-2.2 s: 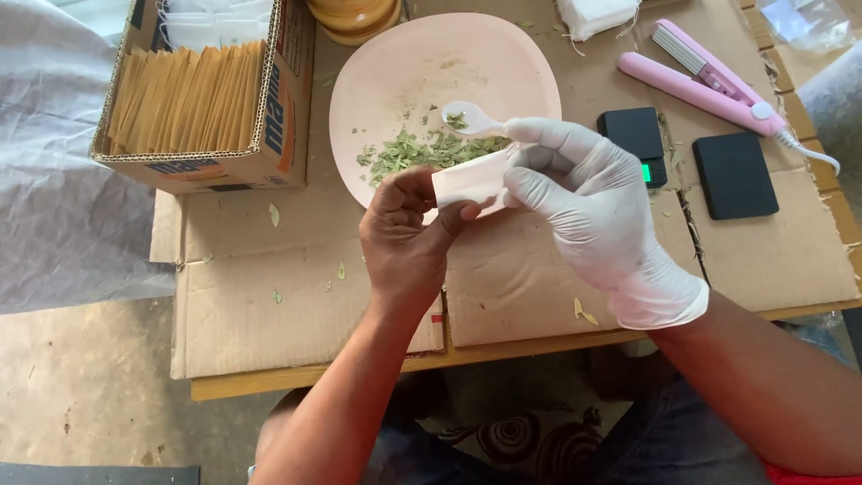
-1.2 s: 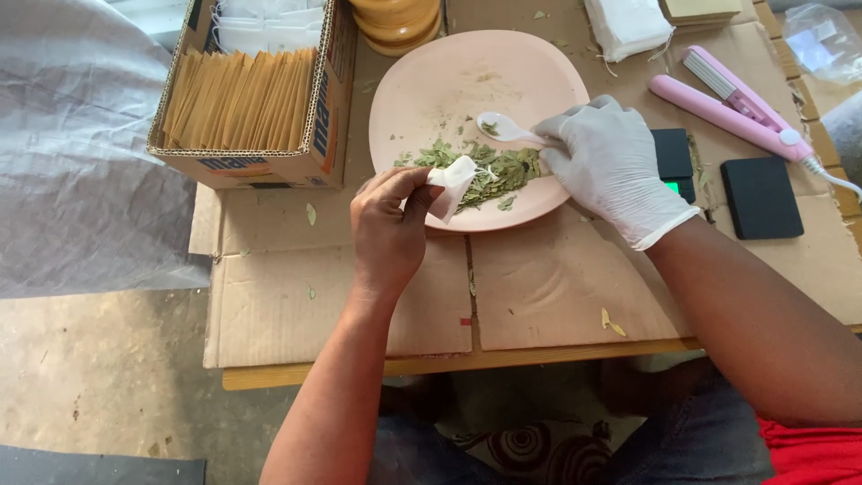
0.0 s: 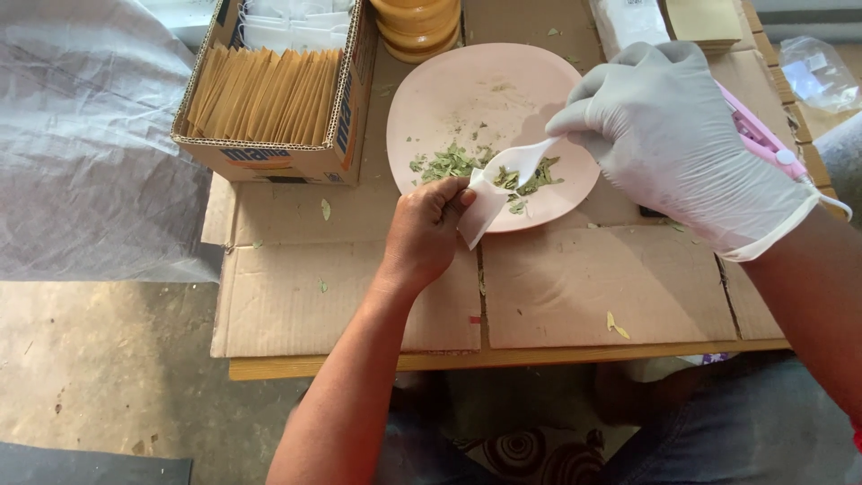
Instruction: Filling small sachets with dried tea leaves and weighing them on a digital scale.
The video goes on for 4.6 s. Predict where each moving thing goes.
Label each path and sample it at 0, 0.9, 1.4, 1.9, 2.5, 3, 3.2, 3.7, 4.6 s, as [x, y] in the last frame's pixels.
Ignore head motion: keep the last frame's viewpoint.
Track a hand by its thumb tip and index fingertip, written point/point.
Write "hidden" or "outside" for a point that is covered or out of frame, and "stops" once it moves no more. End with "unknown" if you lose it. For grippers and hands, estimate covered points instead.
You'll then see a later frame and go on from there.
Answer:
white tea sachet: [482, 207] [494, 198] [488, 191] [446, 172] [500, 186] [522, 193] [576, 174] [690, 152] [678, 153]
white plastic spoon: [536, 151] [507, 143] [515, 130] [514, 157] [499, 174] stops
left hand: [468, 192]/[457, 215] [476, 188]/[481, 200] [466, 181]/[467, 202] [419, 156]/[434, 155] [479, 168]/[490, 165] [500, 190]/[503, 176] [515, 202]/[511, 181] [496, 205]/[499, 195] [495, 210]/[498, 202]
right hand: [571, 130]/[551, 132] [555, 99]/[580, 109] [558, 78]/[577, 119] [538, 165]/[534, 153] [504, 171]/[503, 160] [536, 169]/[529, 163] [595, 153]/[588, 142] [714, 128]/[714, 148] [710, 131]/[695, 135]

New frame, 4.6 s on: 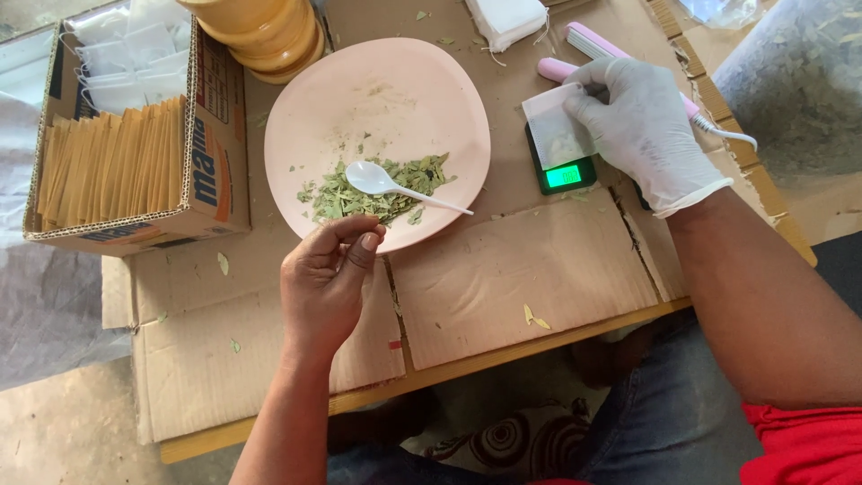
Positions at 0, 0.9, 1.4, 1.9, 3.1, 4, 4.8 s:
white tea sachet: [558, 127] [559, 124] [570, 93] [569, 99] [556, 127] stops
right hand: [580, 98]/[565, 106] [586, 100]/[564, 103] [605, 68]/[600, 51] [600, 72]/[592, 59] [578, 96]/[561, 97] [625, 66]/[611, 52] [625, 84]/[608, 78]

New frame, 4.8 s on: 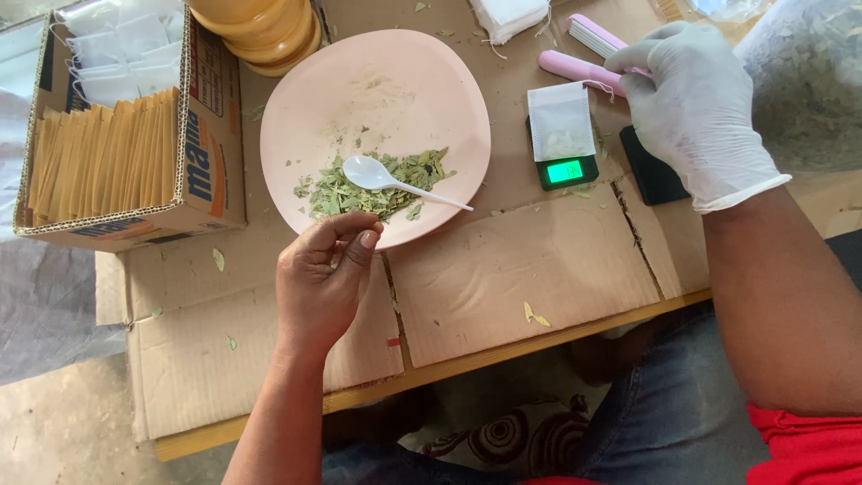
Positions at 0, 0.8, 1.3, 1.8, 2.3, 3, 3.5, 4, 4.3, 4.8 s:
white tea sachet: [560, 121] [560, 121] [560, 121] [560, 121] [558, 124] [535, 113] [399, 223] [348, 198] stops
white plastic spoon: [397, 183] [397, 183] [397, 183] [397, 183] [397, 183] [397, 183] [397, 183] [400, 181] [404, 154] [412, 157]
left hand: [373, 234]/[375, 224] [371, 235]/[374, 224] [372, 235]/[375, 226] [371, 235]/[374, 226] [371, 235]/[373, 225] [380, 233]/[376, 207] [381, 230]/[373, 223] [319, 206]/[323, 210] [318, 206]/[329, 217] [318, 214]/[326, 211]
right hand: [627, 78]/[609, 72] [625, 84]/[600, 112] [618, 98]/[595, 114] [641, 82]/[607, 86] [567, 88]/[548, 63] [565, 99]/[550, 118] [414, 193]/[400, 190] [434, 197]/[435, 185] [441, 176]/[437, 169] [454, 150]/[449, 137]

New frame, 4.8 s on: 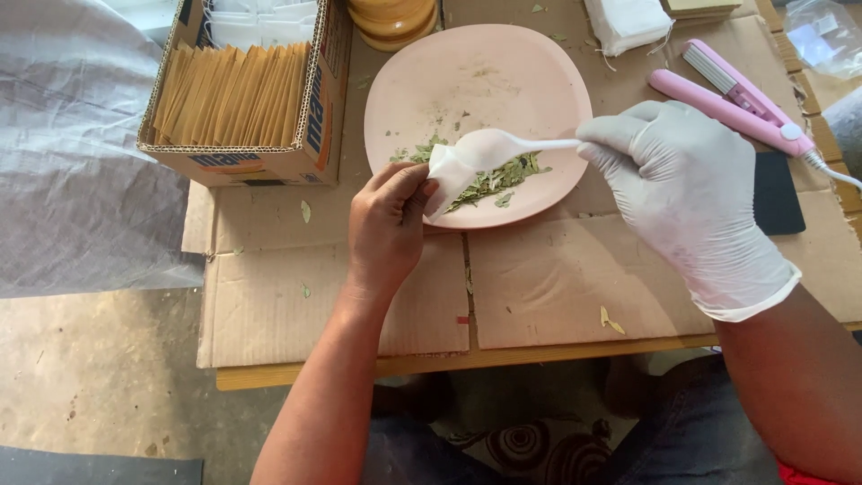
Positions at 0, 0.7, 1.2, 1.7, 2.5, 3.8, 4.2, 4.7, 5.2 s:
white tea sachet: [448, 178] [457, 169] [466, 171] [465, 166] [464, 175] [421, 151] [411, 145] [454, 159] [500, 182]
white plastic spoon: [523, 145] [522, 158] [514, 166] [515, 159] [512, 170] [523, 145] [529, 154] [504, 169] [504, 169]
left hand: [427, 183]/[433, 181] [439, 197]/[429, 144] [443, 193]/[439, 153] [442, 188]/[436, 149] [439, 187]/[434, 148] [397, 175]/[382, 137] [394, 174]/[363, 127] [454, 191]/[418, 141] [482, 196]/[490, 180]
right hand: [583, 142]/[580, 130] [572, 154]/[566, 139] [566, 162]/[558, 150] [565, 158]/[559, 152] [554, 170]/[545, 165] [586, 143]/[580, 139] [578, 154]/[573, 154] [510, 183]/[503, 169] [537, 173]/[532, 176]

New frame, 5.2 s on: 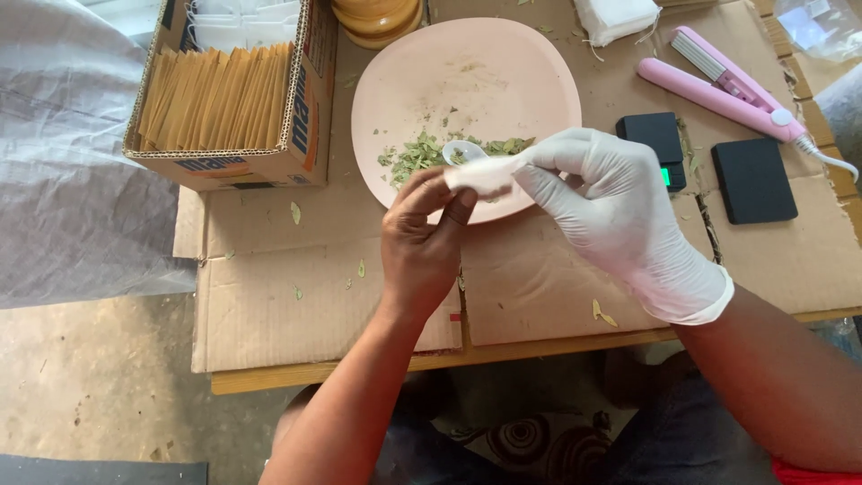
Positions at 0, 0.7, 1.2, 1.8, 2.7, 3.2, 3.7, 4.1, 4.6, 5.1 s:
white tea sachet: [483, 178] [497, 215] [518, 222] [673, 122] [646, 130] stops
left hand: [466, 192]/[473, 176] [480, 227]/[479, 207] [497, 224]/[497, 218] [487, 218]/[486, 208] stops
right hand: [517, 167]/[513, 170] [521, 212]/[503, 204] [541, 209]/[527, 203] [701, 107]/[752, 127] [681, 112]/[671, 101] [707, 113]/[687, 106] [729, 97]/[720, 94] stops

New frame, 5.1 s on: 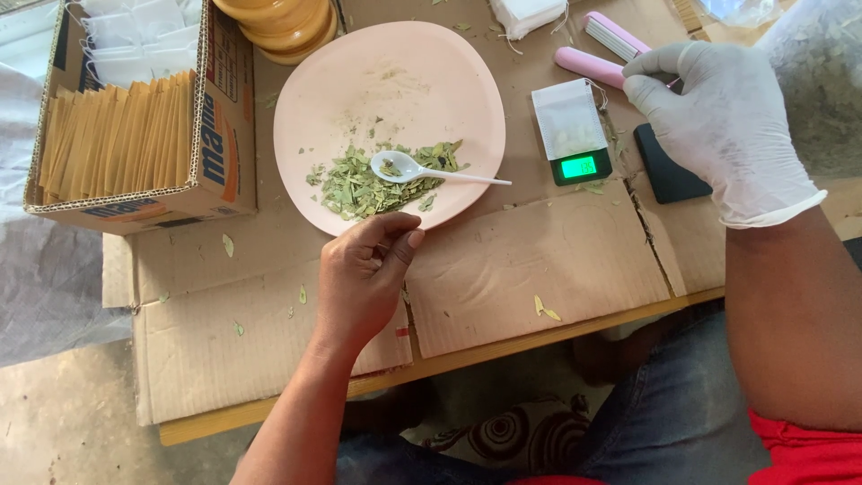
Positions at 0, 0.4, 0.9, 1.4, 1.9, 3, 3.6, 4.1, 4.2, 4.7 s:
white tea sachet: [568, 120] [568, 120] [568, 120] [568, 120] [567, 123] [420, 215] [357, 205] [353, 208] [354, 209] [365, 204]
white plastic spoon: [427, 172] [427, 172] [427, 172] [427, 172] [427, 172] [427, 172] [424, 172] [413, 151] [408, 142] [416, 149]
left hand: [416, 235]/[417, 225] [417, 236]/[418, 227] [416, 236]/[417, 226] [416, 236]/[417, 227] [416, 236]/[417, 226] [431, 221]/[409, 200] [334, 203]/[342, 205] [329, 201]/[344, 194] [329, 201]/[343, 193] [342, 204]/[352, 191]
right hand: [636, 81]/[631, 79] [636, 82]/[628, 80] [636, 81]/[628, 79] [631, 81]/[617, 78] [576, 84]/[558, 65] [443, 188]/[429, 196] [460, 179]/[461, 171] [456, 158]/[453, 156] [458, 150]/[453, 146] [460, 137]/[456, 131]

